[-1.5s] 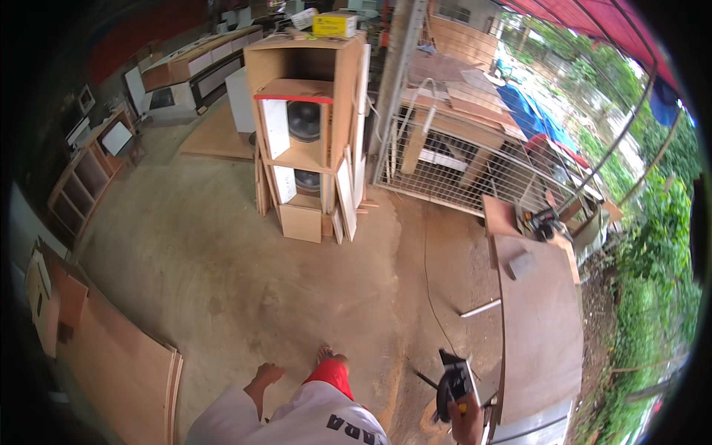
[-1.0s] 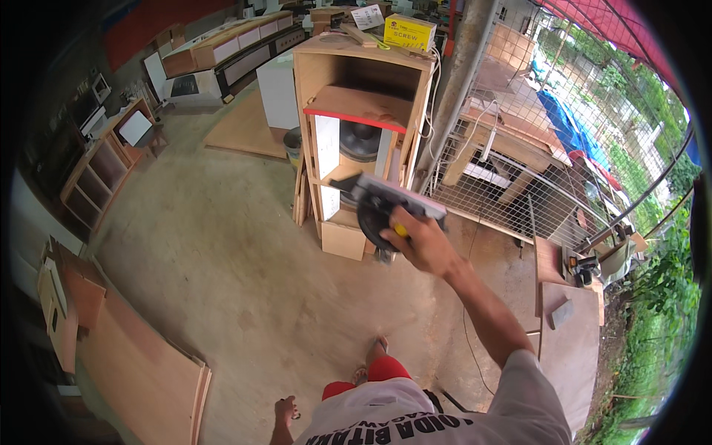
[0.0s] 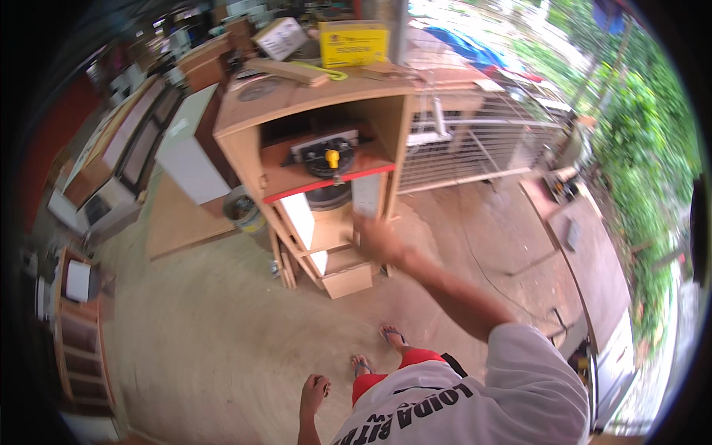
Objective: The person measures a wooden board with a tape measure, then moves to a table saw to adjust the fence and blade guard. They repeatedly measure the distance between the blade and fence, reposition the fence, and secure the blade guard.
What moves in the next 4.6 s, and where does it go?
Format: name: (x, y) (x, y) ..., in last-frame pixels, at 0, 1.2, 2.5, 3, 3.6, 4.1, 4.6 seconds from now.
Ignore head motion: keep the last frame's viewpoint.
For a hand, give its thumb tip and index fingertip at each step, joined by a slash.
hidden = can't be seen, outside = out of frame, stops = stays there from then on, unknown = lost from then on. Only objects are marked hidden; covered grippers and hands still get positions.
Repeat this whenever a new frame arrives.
yellow and black tape measure: hidden (569, 412) (602, 363) (598, 374) (604, 370) (603, 358) (604, 359)
left hand: (327, 377)/(329, 380) (554, 408)/(551, 405) (602, 366)/(599, 364) (598, 376)/(595, 377) (604, 372)/(601, 369) (603, 362)/(600, 359) (605, 363)/(601, 360)
right hand: (350, 243)/(355, 220) outside (574, 429)/(572, 427) (576, 420)/(574, 418) (575, 423)/(573, 420) (576, 414)/(575, 419) (575, 414)/(572, 414)

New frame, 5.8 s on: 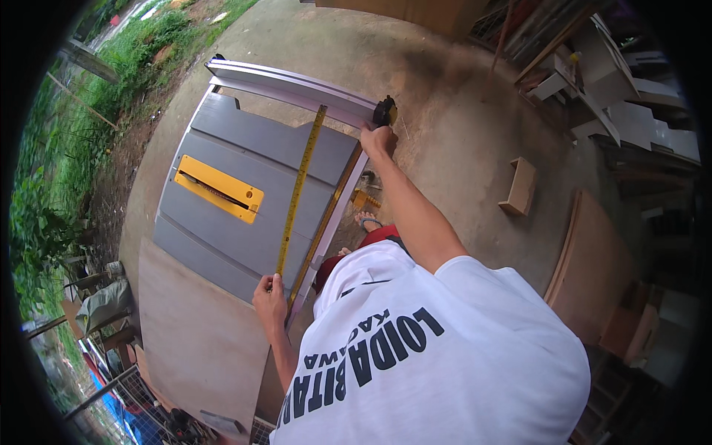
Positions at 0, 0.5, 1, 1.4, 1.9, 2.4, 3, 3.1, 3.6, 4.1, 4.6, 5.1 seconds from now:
yellow and black tape measure: (273, 285) (280, 286) (281, 287) (282, 290) (278, 290) (283, 279) (281, 279) (281, 276) (281, 272) (290, 268) (257, 304) (259, 300)
silver table saw rip fence: (298, 89) (300, 89) (297, 86) (301, 84) (299, 92) (300, 92) (306, 84) (308, 81) (316, 75) (327, 81) stops
left hand: (276, 275)/(278, 283) (282, 277)/(286, 284) (283, 278)/(285, 283) (282, 279)/(287, 285) (279, 280)/(286, 288) (285, 272)/(286, 279) (285, 271)/(289, 278) (286, 270)/(290, 278) (286, 266)/(289, 270) (295, 260)/(297, 262) (264, 304)/(268, 295) (263, 300)/(268, 294)
right hand: (365, 124)/(375, 133) (369, 126)/(367, 133) (367, 132)/(368, 141) (371, 129)/(377, 141) (370, 131)/(399, 109) (359, 215)/(367, 202) (364, 194)/(362, 201) (367, 197)/(359, 205) (366, 196)/(364, 205) (317, 202)/(319, 208) (383, 73)/(384, 75) (389, 70)/(389, 71)

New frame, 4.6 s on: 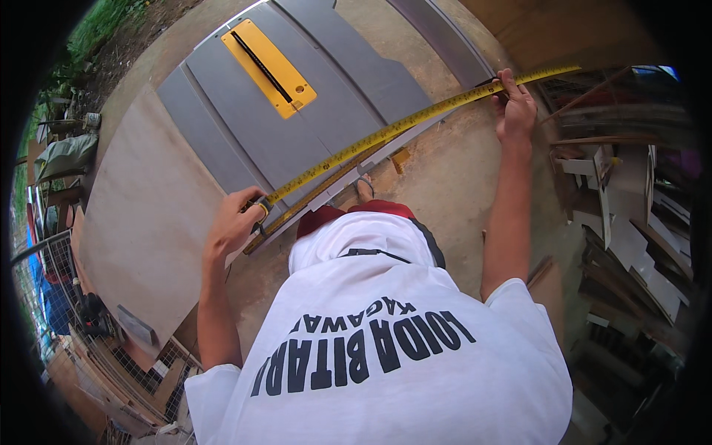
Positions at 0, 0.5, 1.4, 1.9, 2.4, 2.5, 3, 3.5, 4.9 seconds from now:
yellow and black tape measure: (258, 206) (261, 203) (261, 202) (222, 238) (203, 237) (200, 241) (206, 233) (216, 210) (253, 141)
silver table saw rip fence: (451, 38) (447, 36) (447, 37) (438, 16) (437, 23) (433, 25) (446, 22) (456, 14) (477, 14)
left hand: (262, 210)/(267, 201) (266, 204)/(269, 200) (268, 205)/(268, 202) (231, 249)/(226, 232) (210, 244)/(205, 230) (208, 244)/(204, 231) (212, 240)/(209, 226) (223, 216)/(219, 202) (265, 142)/(259, 132)
right hand: (508, 71)/(504, 72) (507, 72)/(503, 71) (491, 81)/(487, 82) (417, 127)/(417, 131) (395, 159)/(407, 150) (394, 158)/(406, 150) (407, 147)/(393, 154) (403, 147)/(391, 154) (408, 150)/(404, 152)

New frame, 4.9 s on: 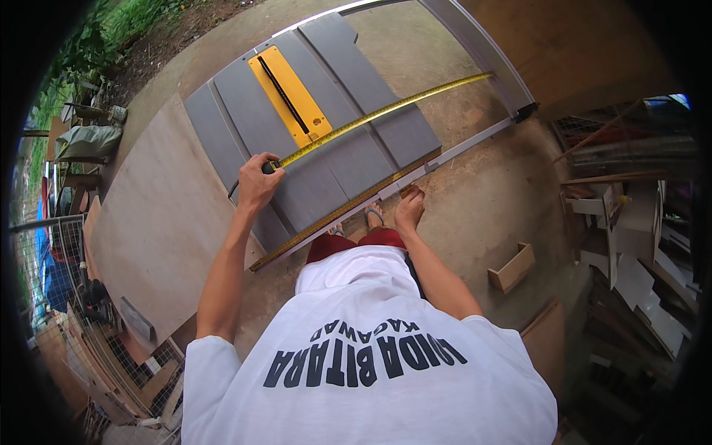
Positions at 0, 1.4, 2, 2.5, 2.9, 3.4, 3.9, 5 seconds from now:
yellow and black tape measure: (269, 167) (275, 135) (278, 129) (274, 133) stops
silver table saw rip fence: (487, 53) (487, 41) (495, 44) (490, 41) (481, 39) (477, 38) (471, 34) (471, 32)
left hand: (280, 169)/(275, 158) (284, 136)/(279, 127) (284, 132)/(278, 124) (285, 133)/(280, 126) (287, 134)/(280, 122) (291, 137)/(273, 124) (292, 140)/(265, 128) (291, 138)/(268, 129)
right hand: (415, 186)/(411, 188) (412, 188)/(401, 194) (411, 194)/(403, 195) (401, 196)/(406, 199) (400, 203)/(403, 200) stops

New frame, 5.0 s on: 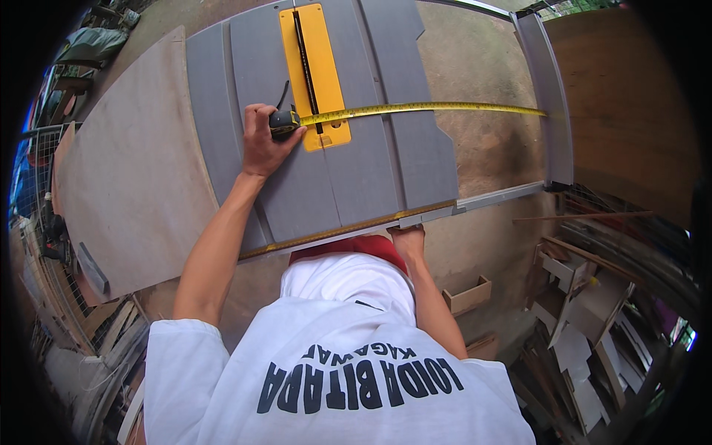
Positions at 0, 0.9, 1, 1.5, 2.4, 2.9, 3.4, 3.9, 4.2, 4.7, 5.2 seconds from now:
yellow and black tape measure: (284, 121) (275, 118) (273, 117) (288, 112) (281, 113) (273, 124) (283, 124) (282, 126) (281, 127) (278, 125) (271, 132)
silver table saw rip fence: (550, 96) (552, 121) (548, 111) (560, 122) (555, 110) (554, 107) (554, 104) (551, 101) stops
left hand: (301, 128)/(277, 111) (299, 118)/(273, 99) (292, 119)/(268, 100) (301, 119)/(275, 99) (295, 120)/(277, 98) (289, 129)/(265, 112) (294, 129)/(271, 114) (295, 130)/(270, 116) (295, 130)/(269, 116) (293, 129)/(265, 114) (287, 132)/(260, 123)
right hand: (389, 225)/(396, 217) (383, 218)/(389, 214) (382, 218)/(388, 214) (386, 216)/(391, 214) (389, 218)/(400, 213) (382, 226)/(393, 221) (391, 228)/(386, 227) (389, 233)/(393, 232) (388, 234)/(396, 234) (385, 228)/(390, 224) (386, 219)/(391, 222)

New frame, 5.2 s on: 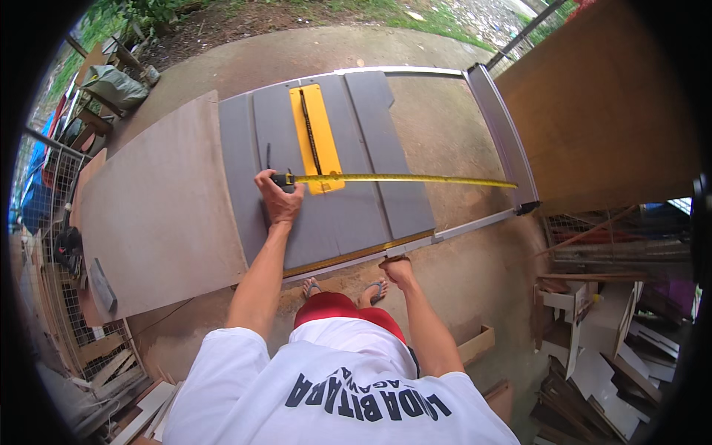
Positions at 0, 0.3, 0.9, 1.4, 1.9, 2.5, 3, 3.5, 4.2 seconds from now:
yellow and black tape measure: (283, 180) (292, 204) (252, 320) (244, 347) (261, 353) (288, 372) (285, 371) (268, 360) (266, 328)
left hand: (295, 182)/(275, 172) (308, 209)/(281, 198) (265, 320)/(245, 313) (254, 341)/(236, 341) (268, 348)/(256, 351) (282, 359)/(286, 358) (277, 356)/(283, 351) (255, 346)/(260, 341) (256, 312)/(262, 305)

